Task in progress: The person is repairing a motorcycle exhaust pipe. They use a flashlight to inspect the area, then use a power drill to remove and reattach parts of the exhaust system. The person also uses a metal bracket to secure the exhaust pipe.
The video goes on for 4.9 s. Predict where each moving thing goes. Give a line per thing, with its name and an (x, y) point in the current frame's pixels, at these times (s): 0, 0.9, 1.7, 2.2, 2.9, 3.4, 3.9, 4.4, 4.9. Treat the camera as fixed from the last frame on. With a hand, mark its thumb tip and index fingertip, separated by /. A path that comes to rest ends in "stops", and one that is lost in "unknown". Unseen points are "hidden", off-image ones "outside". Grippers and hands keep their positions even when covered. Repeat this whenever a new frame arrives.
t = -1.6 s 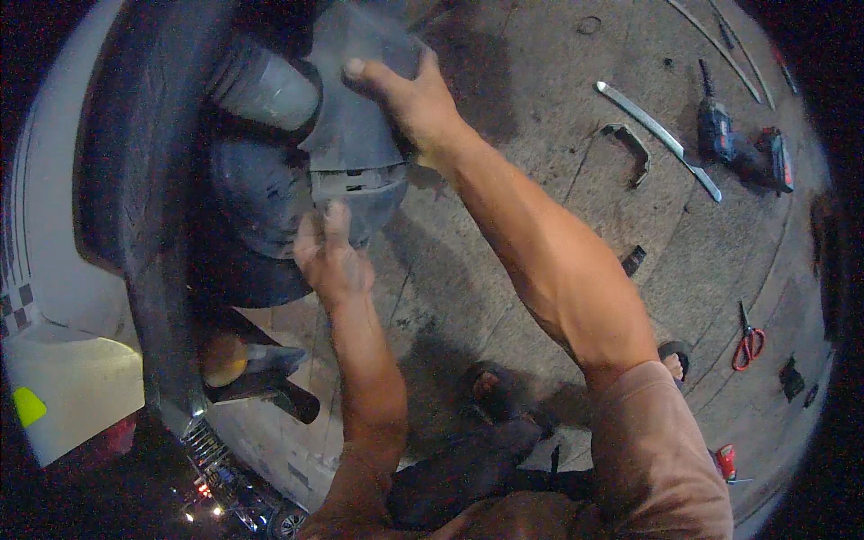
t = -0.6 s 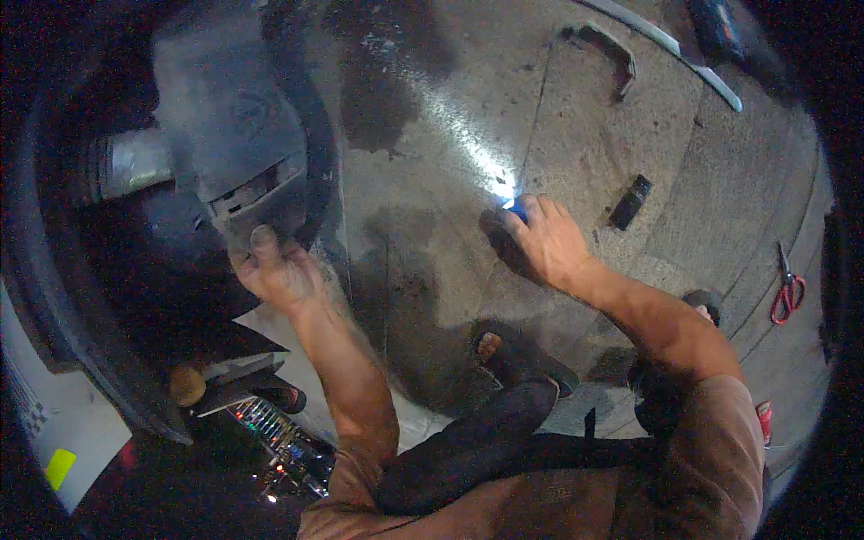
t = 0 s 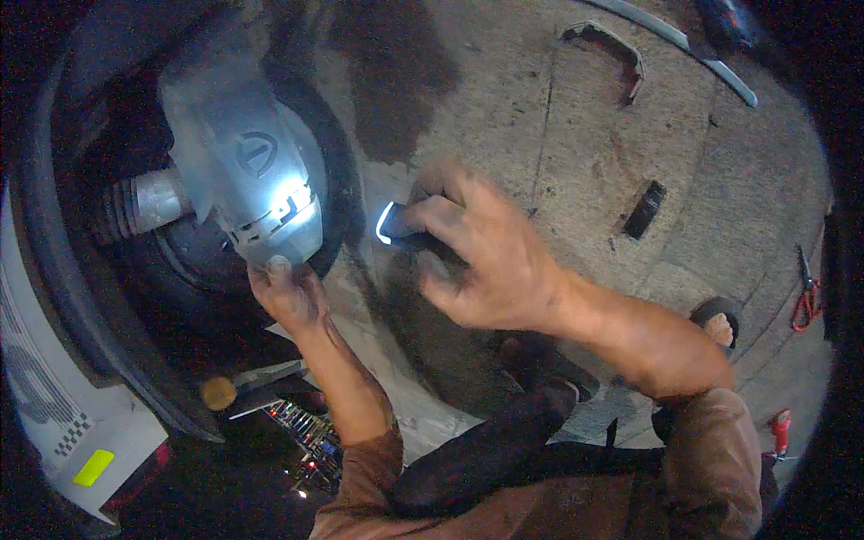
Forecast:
small black flashlight: (402, 225) (400, 229) (362, 244) (558, 289) (570, 285) stops
small dark bolt: hidden hidden hidden hidden hidden hidden (299, 235) (233, 269) (217, 299)
left hand: (279, 259)/(255, 236) (248, 261)/(234, 236) (260, 275)/(243, 242) (259, 318)/(246, 304) (225, 336)/(214, 317) (204, 296)/(194, 283) (255, 279)/(237, 260) (233, 300)/(220, 278) (221, 332)/(207, 305)
right hand: (428, 268)/(409, 222) (364, 264)/(348, 230) (373, 317)/(343, 294) (557, 357)/(550, 339) (672, 71)/(679, 40) outside (303, 245)/(298, 225) (241, 273)/(245, 253) (221, 304)/(231, 290)

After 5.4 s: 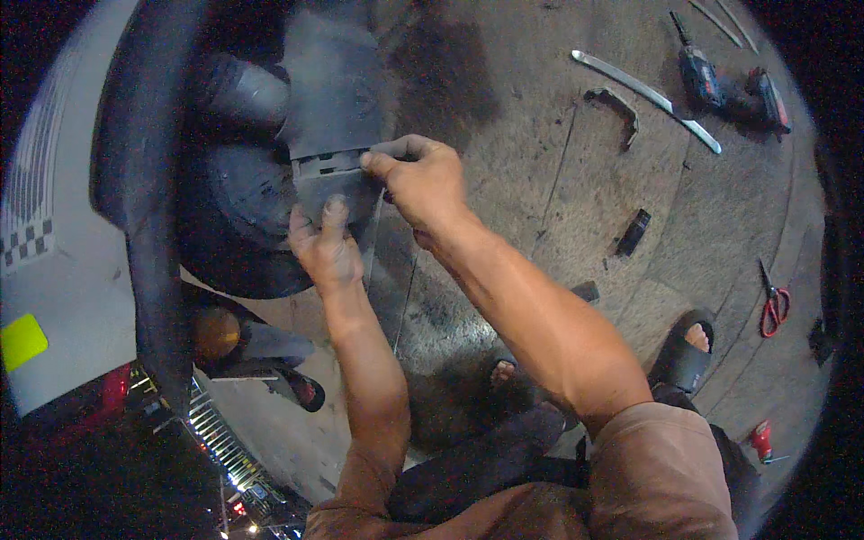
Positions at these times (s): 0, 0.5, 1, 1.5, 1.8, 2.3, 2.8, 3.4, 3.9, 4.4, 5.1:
blue cordless power drill: (725, 92) (725, 92) (725, 92) (725, 92) (725, 92) (725, 92) (725, 92) (725, 92) (725, 92) (743, 84) (565, 237)
small dark bolt: (360, 159) (316, 187) (269, 230) (268, 231) (270, 234) (261, 246) (287, 219) (328, 211) hidden hidden hidden
left hand: (334, 199)/(314, 184) (288, 233)/(271, 214) (238, 281)/(232, 260) (241, 285)/(235, 264) (249, 281)/(241, 261) (243, 285)/(235, 267) (267, 259)/(257, 243) (304, 249)/(288, 228) (315, 205)/(292, 192) (358, 124)/(322, 102) (323, 329)/(285, 260)
right hand: (369, 158)/(375, 159) (323, 188)/(335, 186) (271, 238)/(291, 231) (272, 238)/(290, 232) (272, 242)/(294, 235) (261, 252)/(286, 244) (292, 220)/(318, 212) (331, 211)/(357, 199) (661, 91)/(655, 64) unknown

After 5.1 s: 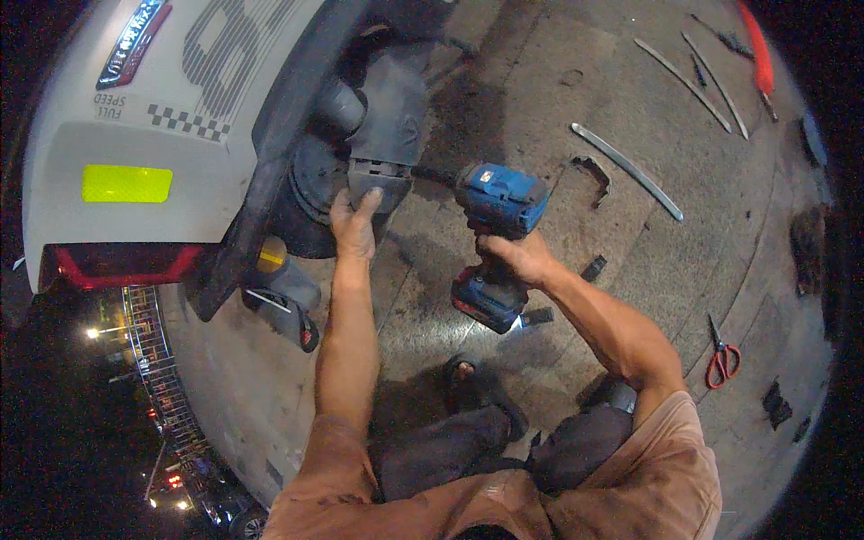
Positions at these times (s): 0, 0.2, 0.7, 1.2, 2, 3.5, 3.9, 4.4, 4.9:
blue cordless power drill: (497, 232) (473, 224) (465, 215) (465, 205) (460, 206) (656, 54) (603, 112) stops
U-shaped metal bracket: (597, 175) (597, 175) (597, 175) (597, 175) (597, 175) (597, 175) (600, 163) (537, 162) (496, 190)
left hand: (375, 193)/(365, 178) (359, 187)/(350, 174) (356, 186)/(348, 174) (362, 178)/(354, 168) (356, 184)/(348, 174) (402, 93)/(380, 100) (456, 92)/(428, 96) (268, 250)/(273, 248) (244, 307)/(250, 300)
right hand: (481, 242)/(476, 224) (454, 231)/(451, 214) (448, 228)/(444, 207) (451, 214)/(443, 198) (447, 223)/(443, 205) (665, 76)/(651, 44) (618, 98)/(618, 88) (450, 199)/(454, 173) (352, 294)/(364, 270)

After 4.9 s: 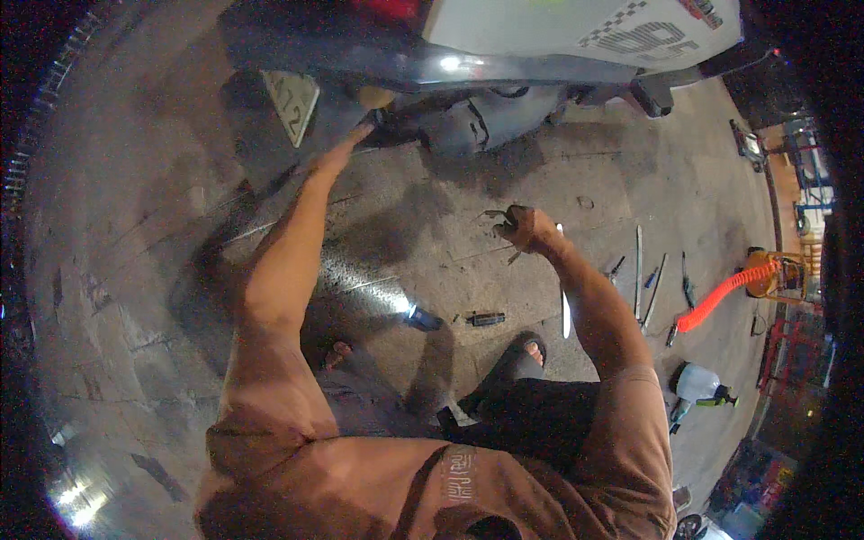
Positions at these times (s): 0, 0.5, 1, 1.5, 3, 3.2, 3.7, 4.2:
U-shaped metal bracket: (508, 227) (520, 234) (504, 234) (513, 229) (498, 170) (500, 174) (502, 163) (489, 169)
left hand: (376, 130)/(343, 120) (419, 144)/(382, 129) (434, 94)/(414, 85) (436, 147)/(412, 134) (436, 106)/(412, 98) (423, 106)/(396, 100) (412, 129)/(386, 123) (521, 194)/(516, 181)
right hand: (495, 233)/(511, 226) (536, 228)/(543, 222) (534, 213)/(538, 208) (549, 212)/(553, 207) (553, 192)/(546, 179) (550, 194)/(534, 182) (546, 184)/(530, 171) (552, 181)/(546, 169)

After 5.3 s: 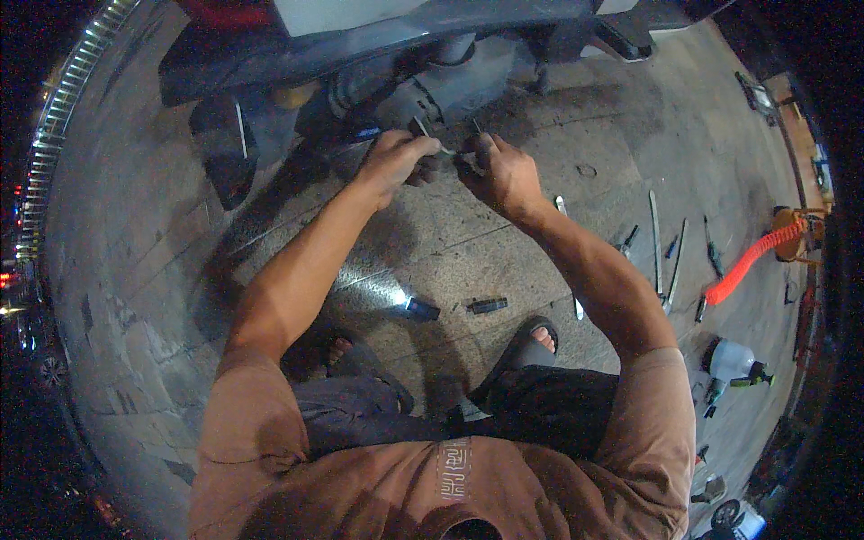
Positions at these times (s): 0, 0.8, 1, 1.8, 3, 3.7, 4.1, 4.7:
U-shaped metal bracket: (450, 150) (450, 159) (457, 160) (451, 140) (436, 137) (435, 132) (439, 136) (444, 130)
left hand: (436, 141)/(436, 151) (424, 145)/(438, 134) (422, 153)/(436, 140) (411, 131)/(430, 109) (402, 116)/(414, 101) (407, 112)/(413, 101) (411, 112)/(421, 101) (417, 120)/(419, 104)
right hand: (464, 165)/(474, 146) (485, 136)/(475, 148) (497, 136)/(483, 137) (500, 140)/(488, 126) (493, 148)/(478, 138) (483, 145)/(475, 131) (478, 157)/(473, 141) (484, 146)/(481, 134)

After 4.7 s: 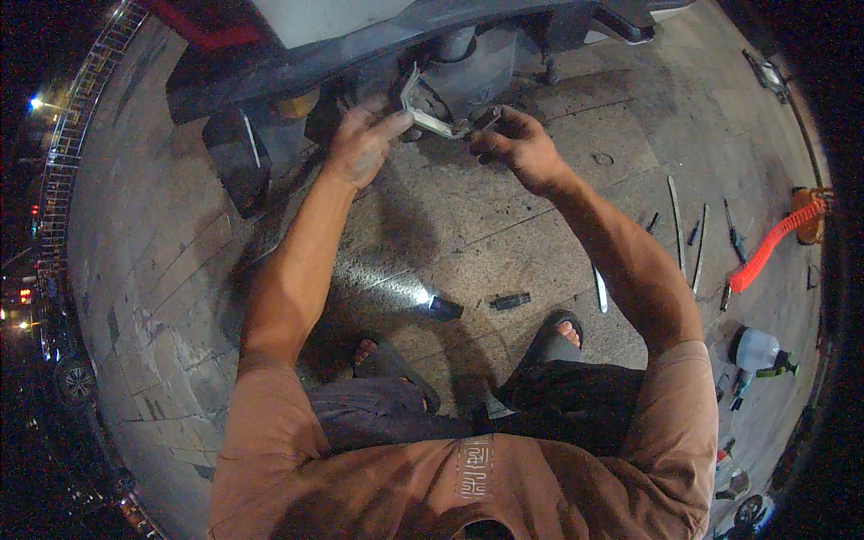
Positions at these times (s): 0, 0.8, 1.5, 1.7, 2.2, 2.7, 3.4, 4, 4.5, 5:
U-shaped metal bracket: (436, 126) (433, 130) (445, 139) (445, 139) (445, 142) (443, 133) (442, 126) (458, 124) (475, 114) (444, 96)
left hand: (408, 118)/(409, 102) (407, 119)/(407, 101) (419, 124)/(425, 111) (416, 123)/(421, 110) (416, 122)/(420, 111) (411, 119)/(418, 108) (411, 122)/(417, 103) (459, 120)/(452, 114) (447, 119)/(420, 106) (459, 110)/(410, 69)
right hand: (477, 137)/(474, 126) (474, 136)/(469, 133) (482, 146)/(477, 142) (482, 146)/(477, 143) (484, 144)/(476, 146) (493, 135)/(482, 141) (488, 135)/(478, 133) (474, 162)/(487, 134) (489, 147)/(500, 130) (458, 122)/(464, 102)

